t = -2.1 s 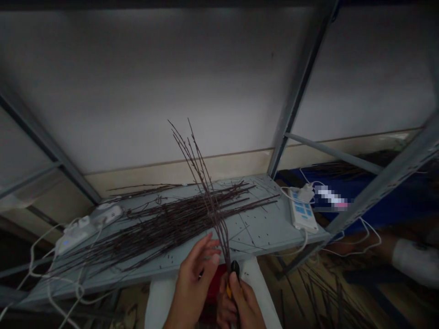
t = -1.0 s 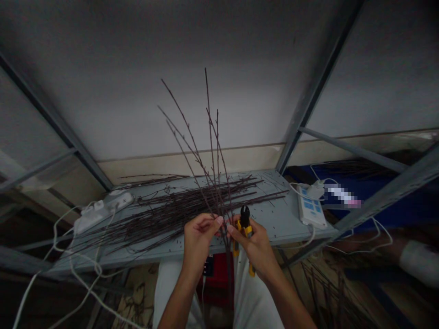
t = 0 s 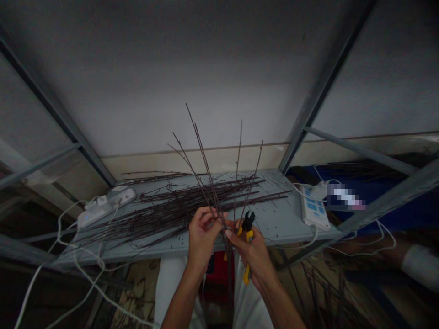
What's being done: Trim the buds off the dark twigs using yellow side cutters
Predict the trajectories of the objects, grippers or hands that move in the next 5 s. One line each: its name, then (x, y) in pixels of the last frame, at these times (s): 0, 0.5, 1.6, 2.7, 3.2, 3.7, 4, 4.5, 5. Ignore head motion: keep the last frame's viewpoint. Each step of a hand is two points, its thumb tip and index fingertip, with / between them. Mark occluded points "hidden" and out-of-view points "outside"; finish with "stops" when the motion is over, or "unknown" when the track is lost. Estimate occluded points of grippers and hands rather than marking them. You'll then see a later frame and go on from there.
yellow side cutters: (246, 231) (248, 235) (251, 243) (250, 249) (273, 248) (300, 246) (251, 206) (250, 211) (270, 208)
dark branched twig: (222, 219) (226, 221) (226, 223) (228, 221) (215, 209) (222, 210) (225, 208) (226, 209) (222, 203)
left hand: (223, 218)/(215, 213) (219, 220)/(211, 209) (224, 223)/(222, 216) (231, 227)/(229, 224) (221, 214)/(220, 212) (225, 213)/(226, 212) (230, 213)/(230, 212) (231, 217)/(232, 216) (227, 207)/(227, 205)
right hand: (229, 231)/(236, 227) (230, 232)/(238, 230) (234, 239)/(241, 236) (234, 242)/(239, 241) unknown

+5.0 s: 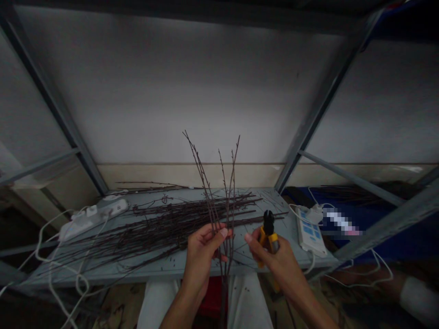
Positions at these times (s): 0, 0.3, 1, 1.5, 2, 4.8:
yellow side cutters: (269, 233) (258, 246) (258, 250) (256, 253) (257, 257) hidden
dark branched twig: (221, 224) (223, 224) (224, 223) (226, 228) (226, 230) (224, 216)
left hand: (225, 229)/(225, 226) (227, 229)/(227, 226) (225, 229)/(225, 228) (221, 225)/(221, 226) (220, 225)/(219, 223) (219, 191)/(219, 192)
right hand: (244, 237)/(253, 245) (231, 248)/(241, 250) (231, 251)/(240, 249) (232, 254)/(240, 250) (231, 259)/(241, 254) unknown

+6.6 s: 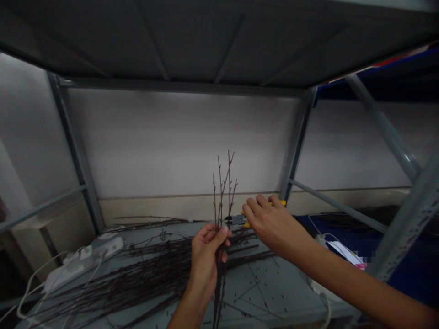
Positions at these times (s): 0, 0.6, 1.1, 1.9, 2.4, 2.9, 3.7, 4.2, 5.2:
yellow side cutters: (243, 220) (251, 207) (252, 197) (261, 195) (266, 190) (275, 195) (285, 198) (288, 199) (280, 199)
dark branched twig: (222, 233) (219, 233) (222, 230) (237, 236) (246, 239) (254, 238) (258, 246) (256, 246) (254, 246)
left hand: (227, 229)/(223, 230) (223, 230)/(222, 233) (218, 233)/(222, 234) (231, 249)/(230, 247) (244, 260)/(243, 255) (261, 284)/(242, 260) (254, 275)/(247, 258) (249, 265)/(244, 253) (255, 254)/(246, 239)
right hand: (254, 216)/(251, 218) (234, 214)/(241, 219) (232, 205)/(241, 204) (241, 199)/(250, 200) (246, 193)/(256, 193) (256, 195)/(266, 196) (266, 198)/(275, 199) (268, 199)/(277, 200) (262, 200)/(267, 203)

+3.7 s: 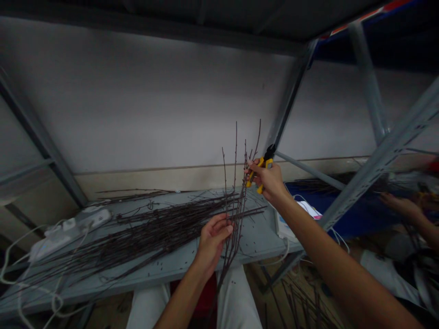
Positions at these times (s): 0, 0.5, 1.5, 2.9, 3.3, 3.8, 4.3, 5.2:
yellow side cutters: (265, 162) (267, 162) (260, 162) (253, 179) (256, 178) (262, 170) (265, 163) (260, 162)
dark branched twig: (237, 206) (234, 205) (232, 204) (229, 210) (230, 208) (234, 208) (230, 206) (226, 206)
left hand: (231, 228)/(227, 216) (227, 220)/(224, 212) (232, 211)/(226, 200) (228, 202)/(226, 195) (230, 205)/(226, 199) (232, 209)/(226, 205) (230, 213)/(225, 210) (227, 213)/(222, 210)
right hand: (247, 162)/(256, 164) (249, 163)/(258, 165) (243, 163)/(248, 167) (230, 189)/(239, 186) (234, 184)/(243, 184) (239, 176)/(247, 175) (241, 169)/(249, 168) (236, 168)/(245, 167)

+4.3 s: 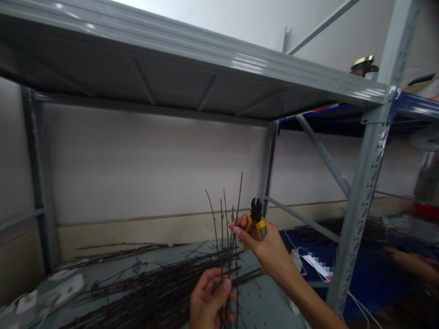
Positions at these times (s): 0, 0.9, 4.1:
yellow side cutters: (256, 221) (252, 221) (259, 202)
left hand: (230, 279)/(225, 274) (227, 279)/(221, 274) (219, 291)/(221, 288)
right hand: (236, 227)/(243, 226) (232, 226)/(240, 225) (239, 208)/(245, 205)

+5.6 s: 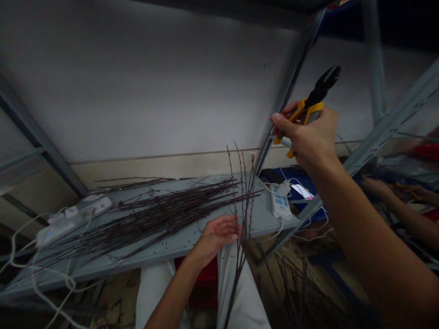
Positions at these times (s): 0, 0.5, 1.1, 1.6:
dark branched twig: (245, 212) (243, 210) (242, 208) (246, 192)
left hand: (240, 239)/(238, 219) (235, 230)/(237, 221) (230, 222)/(233, 218) (235, 199)/(238, 200)
right hand: (271, 117)/(285, 113) (273, 114)/(287, 111) (274, 113)/(287, 110) (277, 110)/(285, 110)

